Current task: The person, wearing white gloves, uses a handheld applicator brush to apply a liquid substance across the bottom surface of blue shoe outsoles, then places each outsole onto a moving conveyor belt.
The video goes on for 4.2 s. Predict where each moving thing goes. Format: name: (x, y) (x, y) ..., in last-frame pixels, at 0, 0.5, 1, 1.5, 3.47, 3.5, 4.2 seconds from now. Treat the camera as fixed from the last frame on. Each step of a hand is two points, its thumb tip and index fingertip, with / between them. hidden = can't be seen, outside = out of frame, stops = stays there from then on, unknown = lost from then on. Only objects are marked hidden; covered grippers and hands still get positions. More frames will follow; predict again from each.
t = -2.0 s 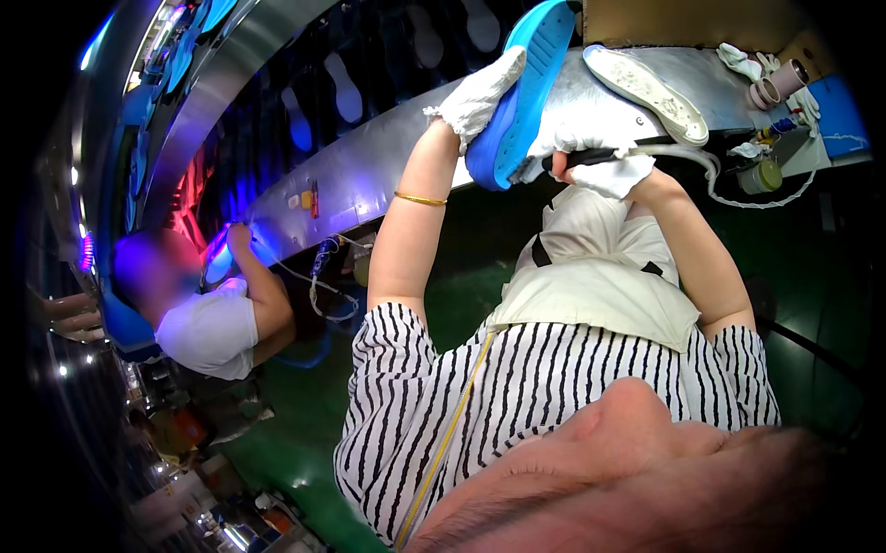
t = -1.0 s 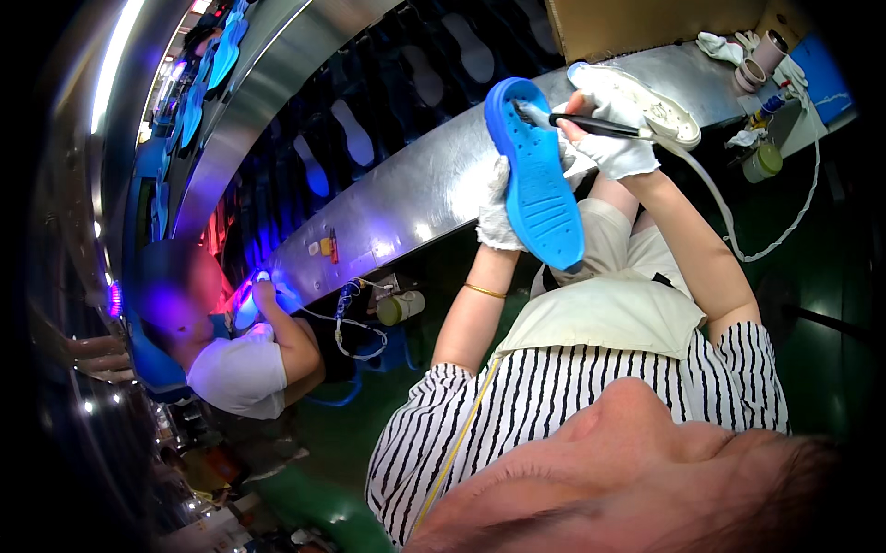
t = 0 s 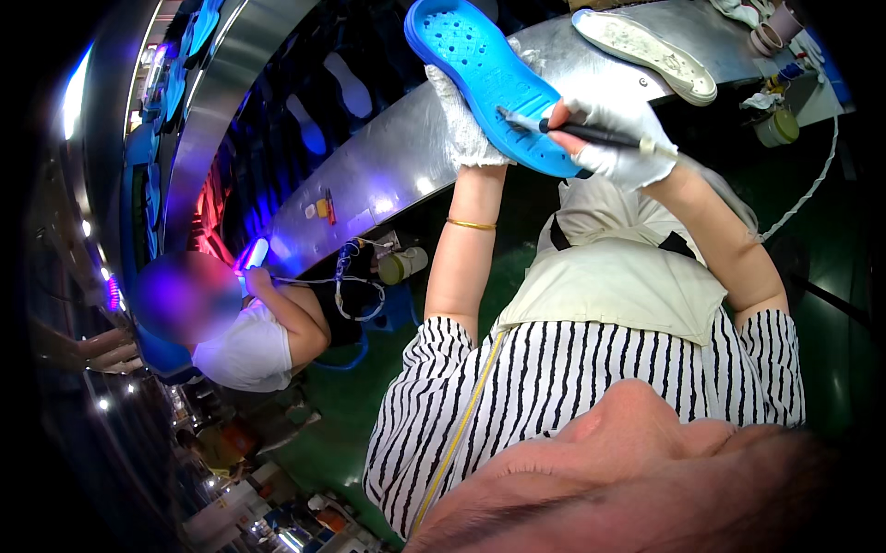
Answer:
black applicator brush with hose: (574, 130) (600, 93) (579, 134) (581, 135) (557, 138) (559, 132) (563, 14)
blue shoe outsole: (496, 86) (513, 68) (480, 52) (474, 53) (498, 36) (498, 35) (518, 50)
left hand: (423, 74)/(485, 41) (444, 77)/(504, 28) (402, 77)/(474, 20) (390, 51)/(476, 5) (438, 56)/(499, 25) (440, 57)/(501, 27) (438, 65)/(516, 33)
right hand: (563, 142)/(564, 124) (586, 104)/(586, 89) (567, 147)/(566, 137) (572, 155)/(565, 146) (534, 146)/(536, 137) (535, 151)/(537, 143) (545, 22)/(543, 9)

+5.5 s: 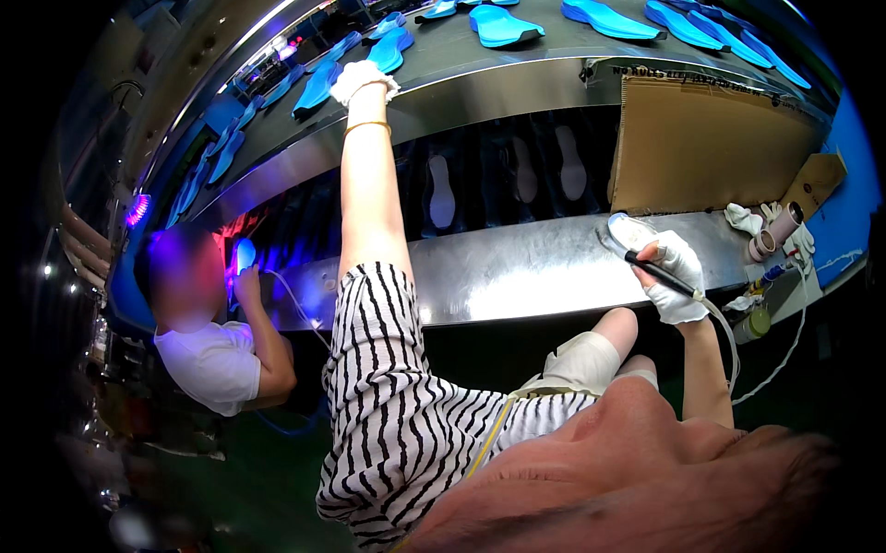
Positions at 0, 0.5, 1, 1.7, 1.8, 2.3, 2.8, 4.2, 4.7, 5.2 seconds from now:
black applicator brush with hose: (651, 268) (629, 263) (629, 282) (573, 302) (570, 321) (599, 333) (590, 321) (587, 296) (594, 284) (598, 277)
blue shoe outsole: (321, 86) (403, 107) (533, 327) (552, 313) (550, 309) (535, 319) (525, 253) (552, 259) (538, 247) (519, 294)
left hand: (389, 83)/(371, 73) (296, 119)/(332, 115) (492, 260)/(552, 264) (501, 260)/(548, 258) (505, 258)/(549, 263) (512, 289)/(529, 276) (481, 254)/(533, 231) (549, 206)/(574, 225) (539, 200)/(555, 219) (494, 251)/(535, 254)
right hand: (637, 267)/(645, 261) (615, 266)/(625, 255) (617, 286)/(628, 275) (564, 306)/(571, 294) (560, 324)/(564, 310) (577, 342)/(584, 332) (567, 326)/(571, 317) (582, 310)/(578, 305) (589, 294)/(584, 291) (585, 284)/(592, 268)

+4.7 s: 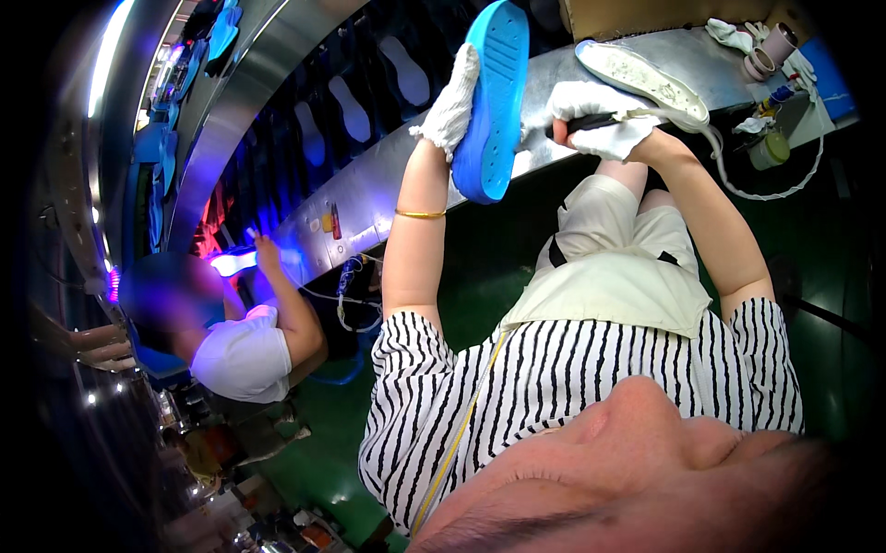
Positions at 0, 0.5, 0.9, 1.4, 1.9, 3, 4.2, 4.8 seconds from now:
black applicator brush with hose: (574, 124) (577, 115) (573, 146) (562, 167) (589, 114) (572, 156) (570, 138) (595, 117)
blue shoe outsole: (491, 101) (493, 161) (546, 154) (517, 135) (518, 110) (477, 79) (559, 86) (542, 85)
left hand: (466, 49)/(502, 65) (444, 124)/(495, 111) (491, 121)/(541, 107) (448, 113)/(498, 89) (446, 132)/(512, 94) (418, 95)/(479, 49) (510, 58)/(538, 76) (480, 62)/(535, 71)
right hand: (573, 138)/(565, 136) (562, 127)/(565, 107) (558, 144)/(561, 132) (557, 174)/(553, 158) (575, 126)/(577, 113) (565, 173)/(563, 162) (574, 154)/(568, 152) (598, 133)/(596, 121)

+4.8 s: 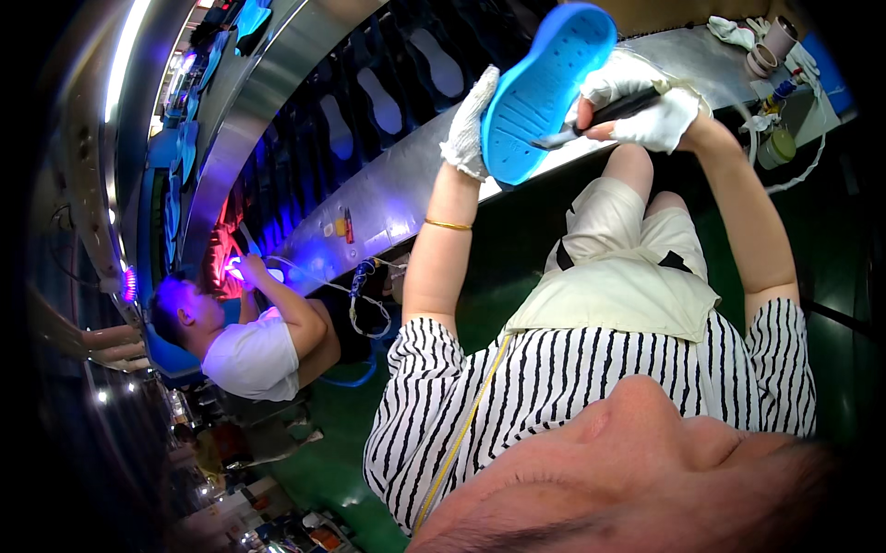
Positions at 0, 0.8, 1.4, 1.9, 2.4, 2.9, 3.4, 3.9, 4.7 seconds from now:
black applicator brush with hose: (595, 120) (556, 129) (558, 41) (567, 71) (603, 86) (614, 104) (623, 96) (621, 109) (558, 141)
blue shoe outsole: (543, 90) (498, 93) (524, 93) (507, 88) outside outside outside outside hidden
blue shoe outsole: hidden hidden hidden hidden (243, 16) (250, 10) (183, 96) (446, 248) (539, 174)
left hand: (484, 70)/(537, 76) (471, 108)/(499, 89) (470, 105)/(532, 79) (456, 95)/(513, 76) outside (273, 37)/(259, 31) (244, 66)/(218, 76) (370, 107)/(413, 129) (472, 143)/(525, 113)
right hand: (599, 136)/(596, 124) (533, 144)/(537, 135) (545, 46)/(544, 34) (573, 82)/(563, 76) (603, 99)/(598, 87) (610, 108)/(612, 98) (603, 107)/(601, 85) (602, 110)/(608, 93) (540, 146)/(541, 130)

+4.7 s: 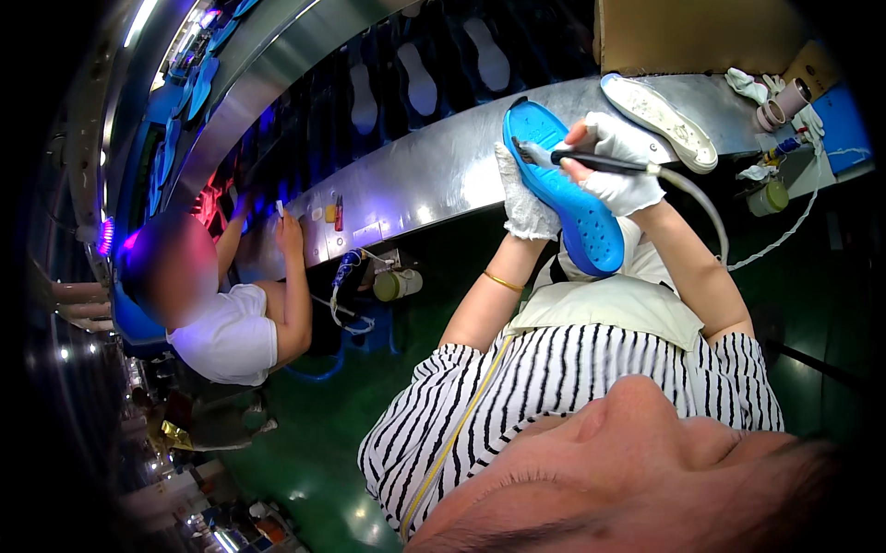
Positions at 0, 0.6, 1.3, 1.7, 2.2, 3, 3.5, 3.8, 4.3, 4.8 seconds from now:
black applicator brush with hose: (584, 159) (590, 213) (580, 205) (596, 177) (592, 176) (597, 153) (615, 140) (607, 132) (588, 178) (585, 188)
blue shoe outsole: (562, 187) (550, 195) (500, 135) (475, 112) (545, 120) (538, 120) (516, 153) (578, 171) (554, 154) (532, 133)
left hand: (493, 147)/(548, 127) (477, 155)/(548, 139) (457, 145)/(521, 105) (426, 145)/(506, 81) (503, 100)/(550, 103) (523, 75)/(540, 93) (459, 109)/(513, 107) (528, 141)/(572, 131) (492, 125)/(540, 110) (462, 112)/(511, 93)
right hand: (566, 160)/(570, 145) (579, 217)/(583, 206) (572, 213)/(575, 200) (587, 188)/(589, 182) (591, 196)/(586, 187) (595, 168)/(591, 163) (600, 143)/(609, 129) (590, 138)/(599, 127) (577, 181)/(581, 167) (575, 194)/(580, 182)

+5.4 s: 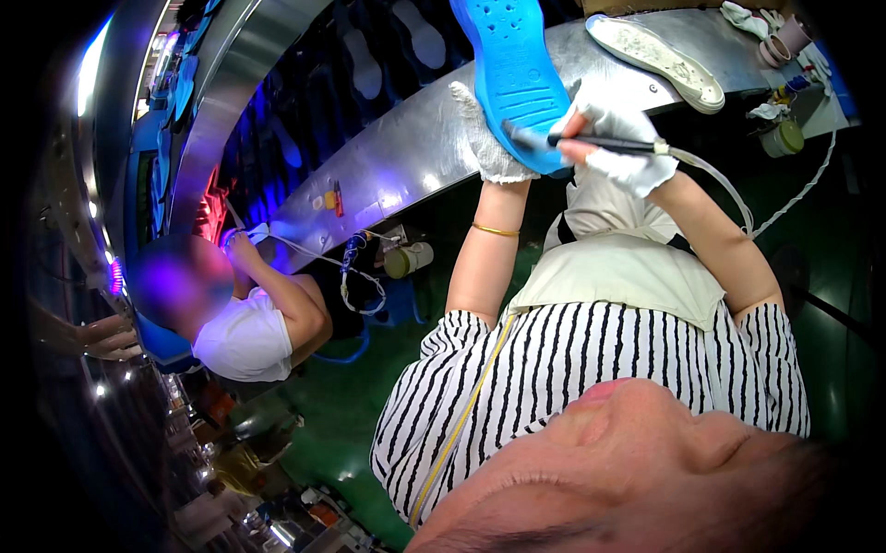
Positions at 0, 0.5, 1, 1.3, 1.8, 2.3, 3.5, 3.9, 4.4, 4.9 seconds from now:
black applicator brush with hose: (581, 141) (580, 122) (583, 165) (572, 128) (586, 108) (603, 90) (565, 83) (573, 1) (573, 44) (622, 44)
blue shoe outsole: (516, 76) (491, 59) (491, 60) (508, 57) (559, 71) (559, 77) (527, 63) (537, 64) (503, 49) outside
left hand: (443, 95)/(506, 53) (435, 82)/(481, 28) (427, 69)/(485, 22) (441, 54)/(502, 29) (506, 44)/(532, 55) (513, 42)/(534, 54) (475, 79)/(519, 56) (481, 78)/(545, 50) (448, 65)/(501, 45) outside
right hand: (568, 147)/(573, 132) (569, 142)/(568, 129) (574, 173)/(574, 161) (578, 143)/(570, 132) (582, 132)/(574, 125) (603, 109)/(596, 101) (547, 81)/(552, 77) (555, 7)/outside (578, 57)/(562, 46) (623, 56)/(621, 48)

